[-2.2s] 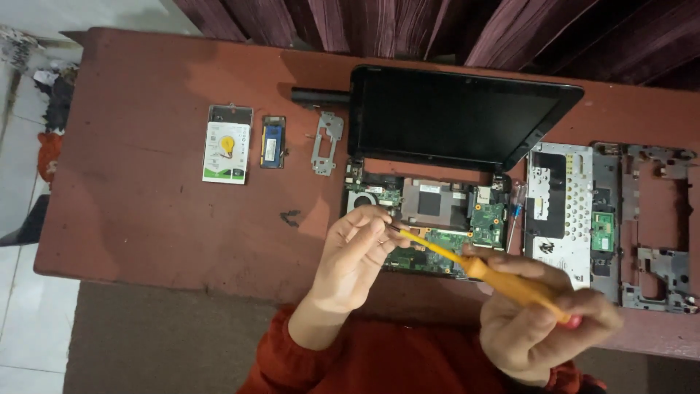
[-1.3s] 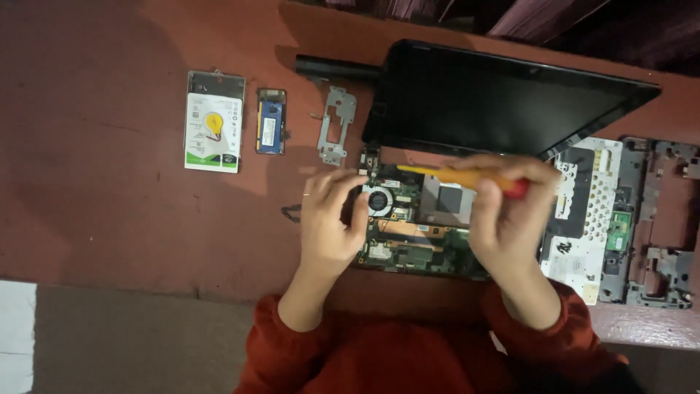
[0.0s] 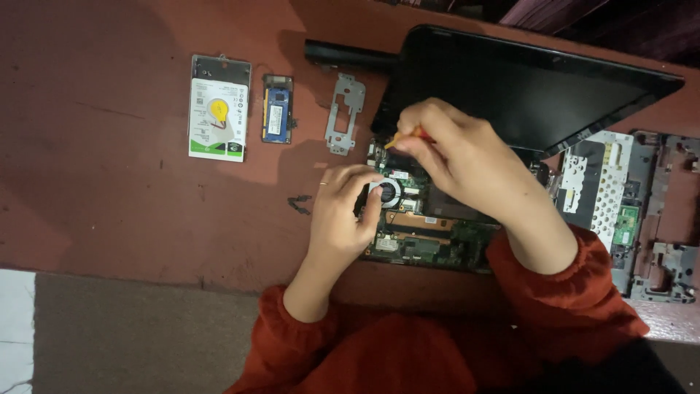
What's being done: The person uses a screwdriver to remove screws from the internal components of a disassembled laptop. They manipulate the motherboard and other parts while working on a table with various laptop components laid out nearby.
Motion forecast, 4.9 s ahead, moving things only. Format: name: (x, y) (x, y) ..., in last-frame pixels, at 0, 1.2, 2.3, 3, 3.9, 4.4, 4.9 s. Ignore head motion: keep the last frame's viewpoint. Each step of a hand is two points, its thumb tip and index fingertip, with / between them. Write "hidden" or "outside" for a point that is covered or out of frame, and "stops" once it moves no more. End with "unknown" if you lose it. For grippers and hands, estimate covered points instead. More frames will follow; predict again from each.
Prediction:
yellow screwdriver with red cap: (405, 138) (423, 143) (424, 142) (522, 178) (488, 209) stops
left hand: (377, 189)/(382, 178) (416, 187)/(424, 125) (412, 147)/(421, 137) (300, 196)/(308, 179) (315, 205)/(302, 179) (300, 193)/(302, 191) (307, 194)/(310, 195)
right hand: (401, 145)/(404, 137) (413, 129)/(446, 151) (409, 146)/(452, 160) (530, 178)/(541, 159) (506, 185)/(516, 175) (498, 182)/(510, 173) (519, 186)/(531, 174)

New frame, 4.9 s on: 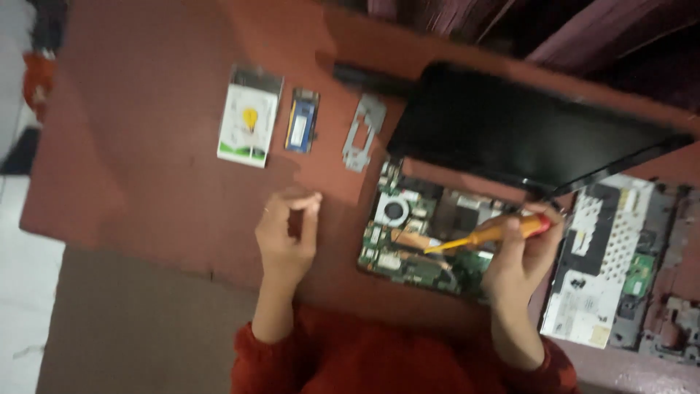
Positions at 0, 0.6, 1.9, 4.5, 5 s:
yellow screwdriver with red cap: (486, 235) (576, 321) (491, 302) (649, 257) (504, 249)
small dark screw: hidden (460, 285) (392, 265) (570, 224) (418, 237)
left hand: (315, 203)/(317, 204) (455, 281)/(436, 280) (391, 261)/(391, 242) (411, 277)/(403, 242) (410, 279)/(407, 249)
right hand: (520, 220)/(534, 210) (591, 323)/(666, 338) (487, 292)/(558, 314) (685, 342)/(667, 329) (506, 247)/(596, 246)

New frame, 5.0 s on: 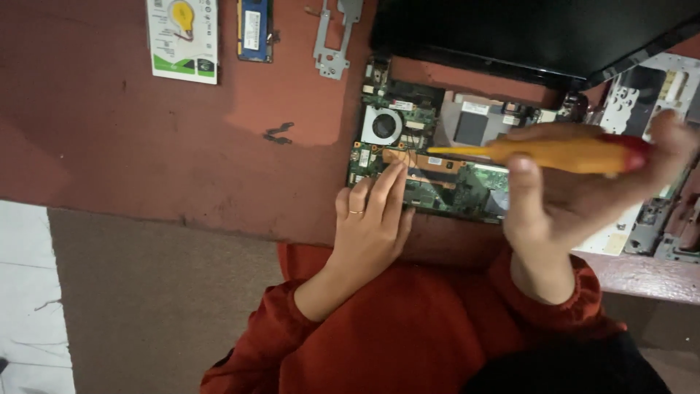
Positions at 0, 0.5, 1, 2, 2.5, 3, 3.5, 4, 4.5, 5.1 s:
yellow screwdriver with red cap: (530, 152) (476, 139) (442, 148) (389, 158) (400, 162) (392, 148) (399, 149) (394, 148) (400, 142) (405, 137)
small dark screw: (417, 150) (395, 141) (376, 148) hidden hidden hidden hidden hidden hidden hidden
left hand: (409, 204)/(403, 169) (410, 206)/(403, 171) (410, 208)/(403, 173) (375, 203)/(374, 175) (390, 188)/(385, 148) (383, 142)/(390, 150) (397, 162)/(397, 144) (369, 201)/(427, 93) (385, 144)/(411, 144) (396, 142)/(410, 149)
right hand: (531, 151)/(675, 129) (469, 141)/(556, 106) (436, 154)/(493, 126) (422, 169)/(396, 144) (373, 168)/(424, 160) (423, 162)/(385, 126) (367, 158)/(426, 147) (378, 163)/(413, 138) (416, 176)/(372, 151) (371, 128)/(432, 124)

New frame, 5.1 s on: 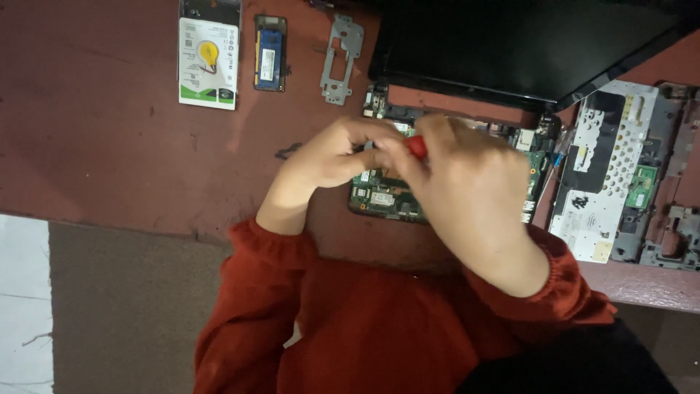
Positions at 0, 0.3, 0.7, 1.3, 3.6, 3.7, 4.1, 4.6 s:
yellow screwdriver with red cap: (407, 150) (408, 175) (401, 166) (428, 160) outside outside outside outside
left hand: (399, 155)/(411, 162) (400, 162)/(410, 172) (395, 158)/(397, 178) (391, 142)/(411, 131) (382, 127)/(384, 127) (384, 125)/(387, 125) (386, 118)/(387, 123) (382, 123)/(383, 119)
right hand: (378, 142)/(429, 139) (415, 186)/(380, 154) (404, 175)/(399, 149) (419, 170)/(439, 141) outside outside outside outside

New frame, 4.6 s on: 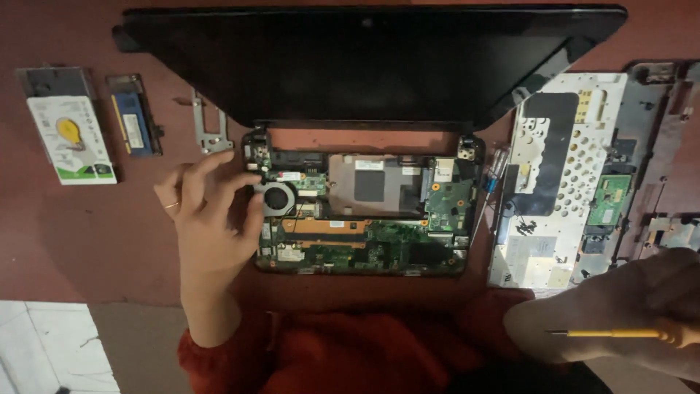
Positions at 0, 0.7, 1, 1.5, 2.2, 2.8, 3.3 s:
yellow screwdriver with red cap: (662, 333) (657, 316) (640, 305) (526, 235) (442, 219) (458, 232) (484, 260)
left hand: (253, 188)/(255, 182) (235, 197)/(229, 184) (162, 221)/(168, 214) (150, 240)/(145, 224) (89, 242)/(72, 233) (151, 224)/(153, 222) (284, 265)/(282, 264)
right hand: outside/(654, 331) outside/(649, 315) (693, 313)/(641, 286) (614, 239)/(590, 206) (501, 196)/(480, 207) (496, 182)/(490, 175) (486, 212)/(500, 197)

